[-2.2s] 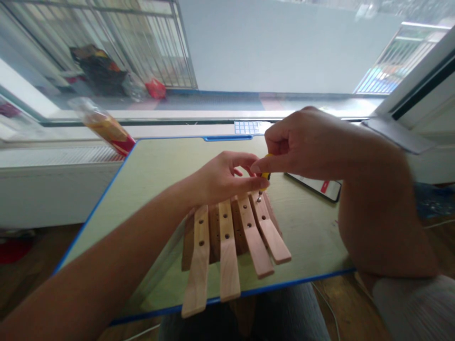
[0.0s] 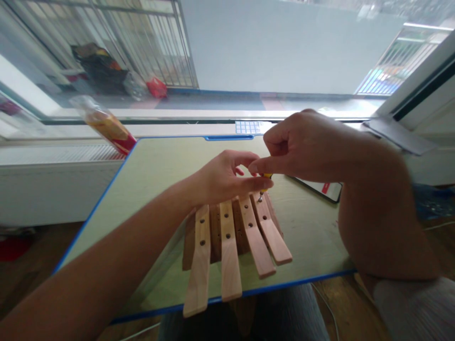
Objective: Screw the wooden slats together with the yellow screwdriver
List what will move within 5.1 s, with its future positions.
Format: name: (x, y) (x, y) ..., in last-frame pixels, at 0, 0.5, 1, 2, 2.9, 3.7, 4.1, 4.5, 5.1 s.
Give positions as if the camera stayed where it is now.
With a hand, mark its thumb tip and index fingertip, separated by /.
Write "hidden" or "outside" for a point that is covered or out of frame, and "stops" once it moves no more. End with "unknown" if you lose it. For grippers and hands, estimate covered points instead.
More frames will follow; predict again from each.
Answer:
left hand: (274, 185)/(267, 180) (271, 184)/(268, 180) (272, 186)/(269, 180) (274, 185)/(264, 182) (270, 186)/(266, 179) (274, 188)/(268, 181) (275, 187)/(265, 185) (270, 187)/(268, 184) (259, 187)/(267, 189)
right hand: (254, 168)/(289, 165) (271, 176)/(258, 163) (276, 164)/(274, 170) (262, 167)/(290, 166) (273, 173)/(262, 170) (267, 168)/(292, 168) (261, 170)/(293, 168) (278, 174)/(269, 179) (265, 169)/(287, 169)

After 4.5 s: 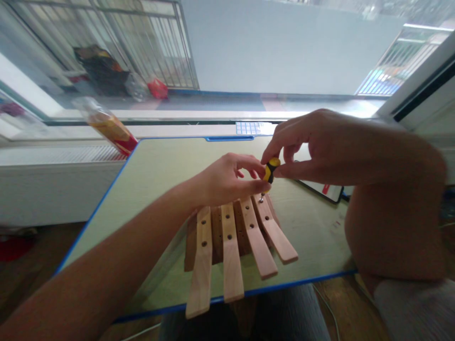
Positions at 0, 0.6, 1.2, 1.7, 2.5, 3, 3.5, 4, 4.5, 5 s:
left hand: (272, 186)/(271, 184) (262, 187)/(269, 188) (274, 191)/(268, 183) (274, 184)/(270, 187) (276, 187)/(271, 178) (275, 186)/(266, 184) (273, 186)/(271, 184) (263, 189)/(269, 185) (265, 188)/(270, 186) (272, 193)/(268, 188)
right hand: (281, 173)/(272, 178) (268, 168)/(290, 168) (264, 167)/(298, 167) (268, 172)/(266, 165) (269, 166)/(288, 168) (263, 171)/(296, 170) (278, 173)/(271, 175) (279, 172)/(280, 176) (268, 173)/(295, 171) (263, 170)/(300, 168)

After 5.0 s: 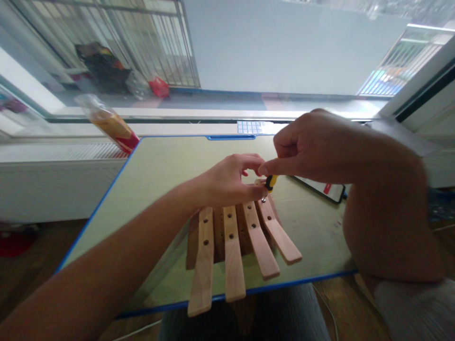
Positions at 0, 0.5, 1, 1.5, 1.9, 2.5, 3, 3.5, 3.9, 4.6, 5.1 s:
right hand: (264, 170)/(300, 168) (266, 171)/(291, 170) (282, 169)/(275, 174) (271, 171)/(292, 173) (275, 178)/(268, 171) (278, 171)/(281, 173) (265, 171)/(298, 170) (262, 173)/(302, 168) (275, 170)/(272, 167) (280, 172)/(284, 173) (269, 170)/(298, 170)

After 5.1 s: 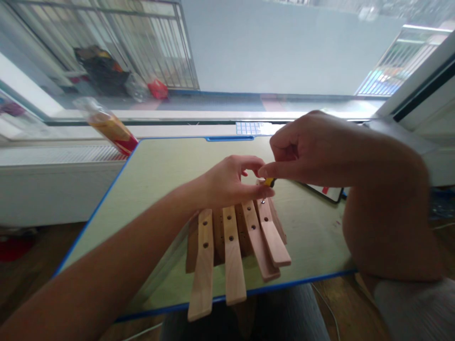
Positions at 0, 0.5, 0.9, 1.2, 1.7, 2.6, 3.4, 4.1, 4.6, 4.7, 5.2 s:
bent wooden slat: (271, 231) (270, 231) (275, 228) (279, 226) (273, 230) stops
left hand: (275, 192)/(269, 183) (272, 199)/(269, 190) (268, 198)/(270, 188) (269, 195)/(268, 188) (273, 193)/(271, 186) (273, 193)/(272, 185) (272, 191)/(269, 187) stops
right hand: (268, 171)/(296, 170) (264, 171)/(301, 171) (265, 172)/(301, 171) (265, 171)/(301, 170) (263, 168)/(300, 167) (282, 172)/(272, 177) (262, 170)/(293, 169) (277, 169)/(285, 172) (267, 172)/(296, 171) (270, 175)/(289, 171) (282, 172)/(279, 177)

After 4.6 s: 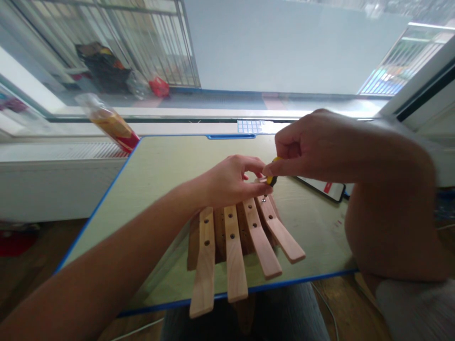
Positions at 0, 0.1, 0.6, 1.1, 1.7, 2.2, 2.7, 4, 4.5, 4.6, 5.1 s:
right hand: (270, 170)/(299, 169) (272, 173)/(292, 170) (284, 170)/(282, 176) (277, 172)/(294, 171) (273, 179)/(281, 172) (286, 173)/(280, 178) (269, 174)/(295, 173) (268, 175)/(295, 175) (280, 173)/(272, 174) (284, 171)/(273, 175) (280, 173)/(286, 175)

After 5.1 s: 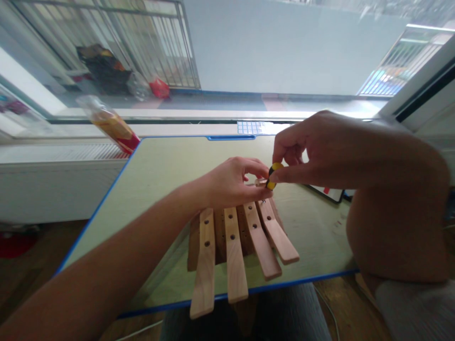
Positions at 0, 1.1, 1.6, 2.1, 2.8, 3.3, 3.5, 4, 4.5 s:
left hand: (272, 194)/(274, 191) (271, 193)/(273, 188) (271, 192)/(272, 191) (268, 192)/(274, 190) (268, 194)/(271, 190) (268, 195)/(271, 190) (268, 194)/(270, 189) (264, 194)/(271, 191) (258, 192)/(265, 192)
right hand: (281, 174)/(286, 175) (284, 172)/(279, 176) (269, 172)/(297, 173) (277, 180)/(276, 174) (263, 173)/(293, 172) (270, 181)/(280, 174) (280, 181)/(282, 179) (275, 179)/(292, 178) (260, 175)/(292, 175)

